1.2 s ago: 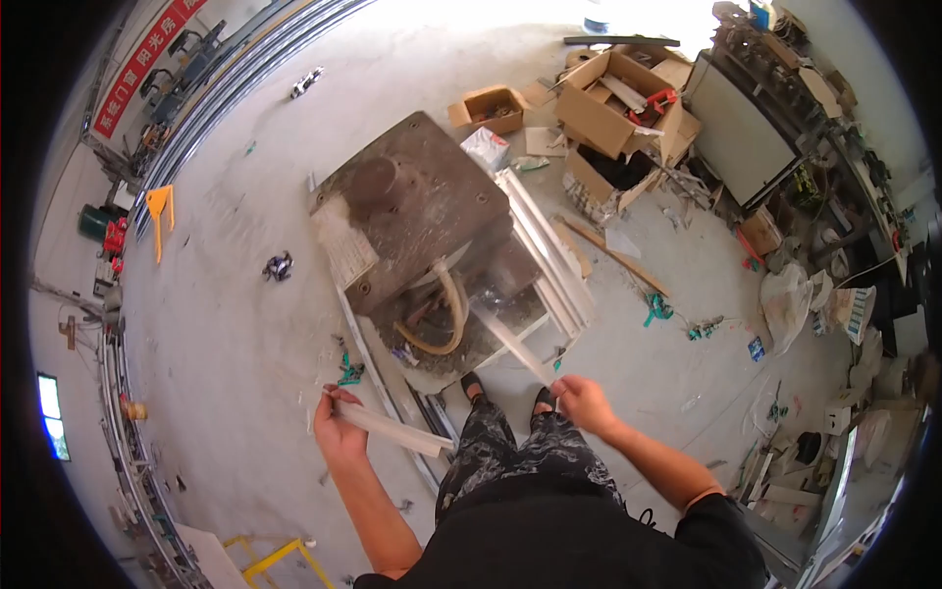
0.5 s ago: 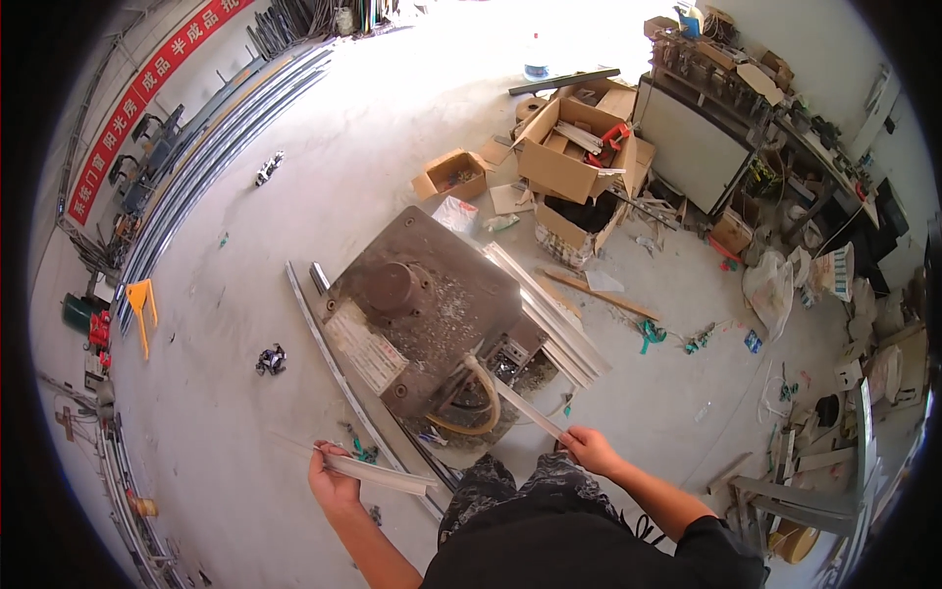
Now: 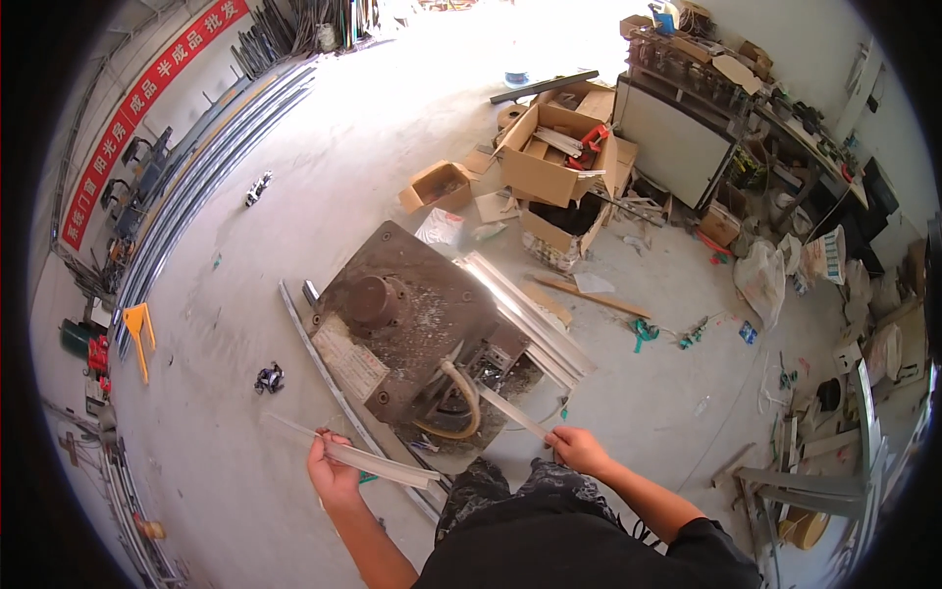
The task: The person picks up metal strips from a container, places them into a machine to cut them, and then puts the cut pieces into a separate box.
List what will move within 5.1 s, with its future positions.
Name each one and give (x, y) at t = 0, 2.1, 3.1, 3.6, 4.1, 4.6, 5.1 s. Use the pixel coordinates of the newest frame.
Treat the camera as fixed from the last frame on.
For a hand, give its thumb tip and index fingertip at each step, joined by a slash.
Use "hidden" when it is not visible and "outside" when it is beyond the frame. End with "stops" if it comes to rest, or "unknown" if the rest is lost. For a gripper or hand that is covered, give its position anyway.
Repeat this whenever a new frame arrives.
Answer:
silver metal strip: (518, 417) (522, 404) (506, 409) (517, 411) (501, 405) (506, 409) (528, 309)
silver metal strip: (361, 461) (414, 505) (384, 466) (352, 434) (397, 477) (390, 483) (378, 454)
left hand: (316, 434)/(318, 431) (366, 491)/(367, 484) (344, 450)/(347, 445) (313, 413)/(317, 410) (360, 465)/(361, 454) (370, 472)/(363, 462) (371, 443)/(366, 435)
right hand: (548, 438)/(551, 448) (552, 414)/(555, 428) (526, 426)/(525, 439) (534, 427)/(530, 438) (525, 427)/(528, 436) (536, 434)/(540, 437) (579, 344)/(583, 345)

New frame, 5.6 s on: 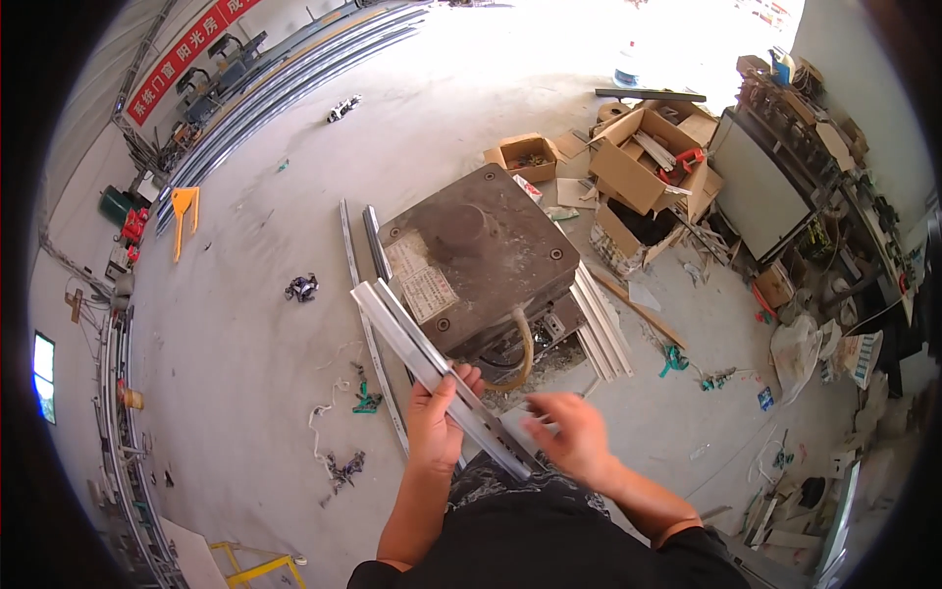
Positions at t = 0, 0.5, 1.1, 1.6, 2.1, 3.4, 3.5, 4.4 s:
silver metal strip: (450, 380) (566, 429) (568, 382) (541, 388) (549, 391) (558, 402) (561, 403) (579, 417)
silver metal strip: (427, 374) (373, 410) (391, 424) (415, 407) (369, 382) (396, 446) (399, 441) (399, 425)
left hand: (449, 379)/(450, 367) (362, 388)/(364, 378) (375, 398)/(380, 393) (397, 382)/(402, 380) (351, 356)/(354, 355) (373, 420)/(377, 415) (379, 416)/(383, 412) (381, 397)/(386, 393)
right hand: (532, 417)/(533, 405) (611, 462)/(616, 464) (608, 407)/(614, 416) (567, 420)/(571, 432) (570, 422)/(573, 431) (547, 390)/(552, 391) (547, 386)/(551, 390) (605, 452)/(596, 454)

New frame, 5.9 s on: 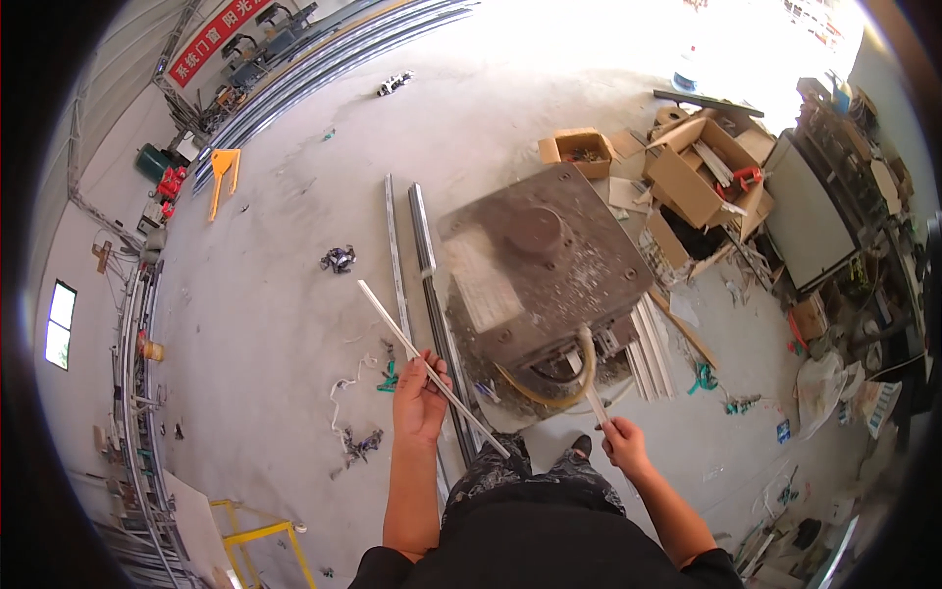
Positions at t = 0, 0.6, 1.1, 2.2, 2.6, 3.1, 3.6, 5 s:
silver metal strip: (598, 408) (602, 412) (582, 395) (643, 295) hidden hidden hidden hidden
silver metal strip: hidden hidden hidden hidden (466, 368) (611, 449) (609, 402) (589, 401)
silver metal strip: (428, 368) (426, 345) (451, 425) (451, 371) (457, 363) (345, 396) (410, 403) (356, 332)
left hand: (418, 361)/(426, 353) (421, 334)/(429, 323) (440, 407)/(444, 398) (449, 364)/(450, 350) (478, 383)/(481, 359) (321, 379)/(329, 369) (386, 378)/(401, 385) (333, 311)/(345, 314)
right hand: (605, 424)/(598, 431) (609, 425)/(602, 432) (596, 426)/(589, 434) (662, 336)/(665, 335) (533, 444)/(545, 424) (643, 489)/(647, 488) (646, 438)/(647, 444) (598, 417)/(595, 424)

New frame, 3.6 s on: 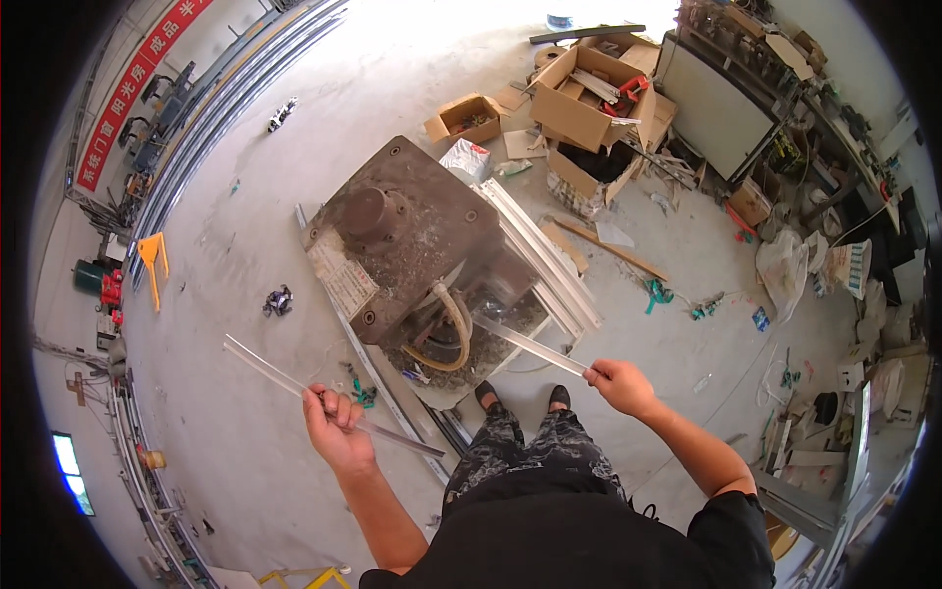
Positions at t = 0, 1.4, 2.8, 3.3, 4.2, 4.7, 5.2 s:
silver metal strip: (537, 349) (521, 354) (559, 396) (581, 402) (544, 360) (515, 360) (515, 354)
silver metal strip: (331, 408) (277, 361) hidden (353, 414) (351, 427) (355, 429) (319, 372)
left hand: (304, 392)/(317, 394) (252, 349)/(263, 348) unknown
right hand: (588, 374)/(594, 379) (534, 368)/(537, 375) (561, 402)/(567, 400) (575, 412)/(570, 399) (538, 359)/(531, 370) (511, 359)/(509, 369) (519, 360)/(516, 370)

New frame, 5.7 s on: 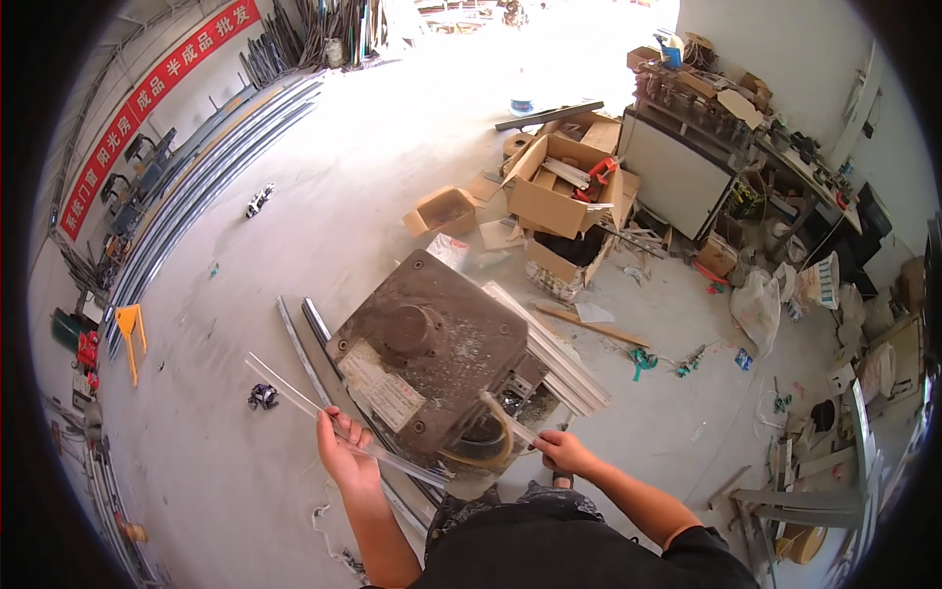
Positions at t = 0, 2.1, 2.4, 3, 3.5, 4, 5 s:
silver metal strip: (341, 431) (558, 446) (553, 448) (540, 449) (543, 453) (545, 449) (540, 446)
left hand: (317, 415)/(332, 415) (572, 454)/(584, 452) (554, 449)/(563, 447) (540, 446)/(549, 447) (541, 447)/(550, 449) (542, 444)/(550, 446) (562, 459)/(574, 458)
right hand: (535, 442)/(537, 452) (615, 496)/(607, 506) (608, 476)/(606, 490) (583, 483)/(585, 495) (582, 481)/(581, 494) (581, 478)/(579, 490) (574, 473)/(576, 488)

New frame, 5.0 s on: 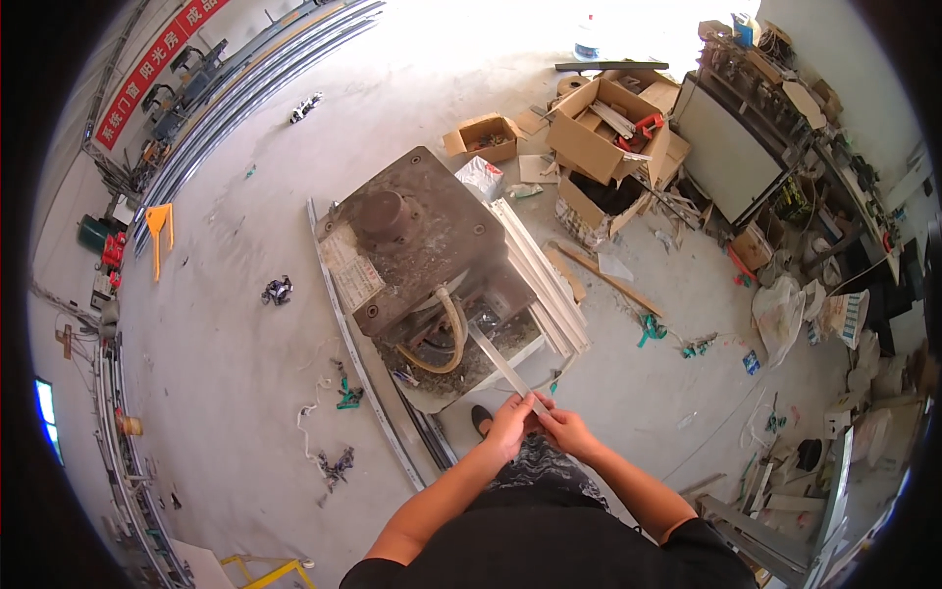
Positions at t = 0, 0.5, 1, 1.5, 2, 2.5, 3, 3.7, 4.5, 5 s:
silver metal strip: (512, 377) (564, 397) (515, 368) (508, 371) (499, 368) (513, 381) (503, 370) (516, 370) (562, 243) hidden
left hand: (530, 396)/(543, 399) (575, 403)/(560, 400) (507, 372)/(497, 374) (500, 354)/(509, 363) (486, 345)/(500, 357) (496, 349)/(511, 369) (498, 357)/(516, 372) (518, 389)/(534, 396) (526, 402)/(536, 406) (544, 363)/(555, 365)
right hand: (539, 415)/(538, 432) (579, 445)/(584, 430) (556, 400)/(555, 410) (542, 404)/(544, 415) (521, 397)/(524, 411) (531, 402)/(528, 416) (522, 398)/(522, 411) (530, 388)/(523, 401) (569, 291)/(577, 285) (558, 342)/(575, 293)

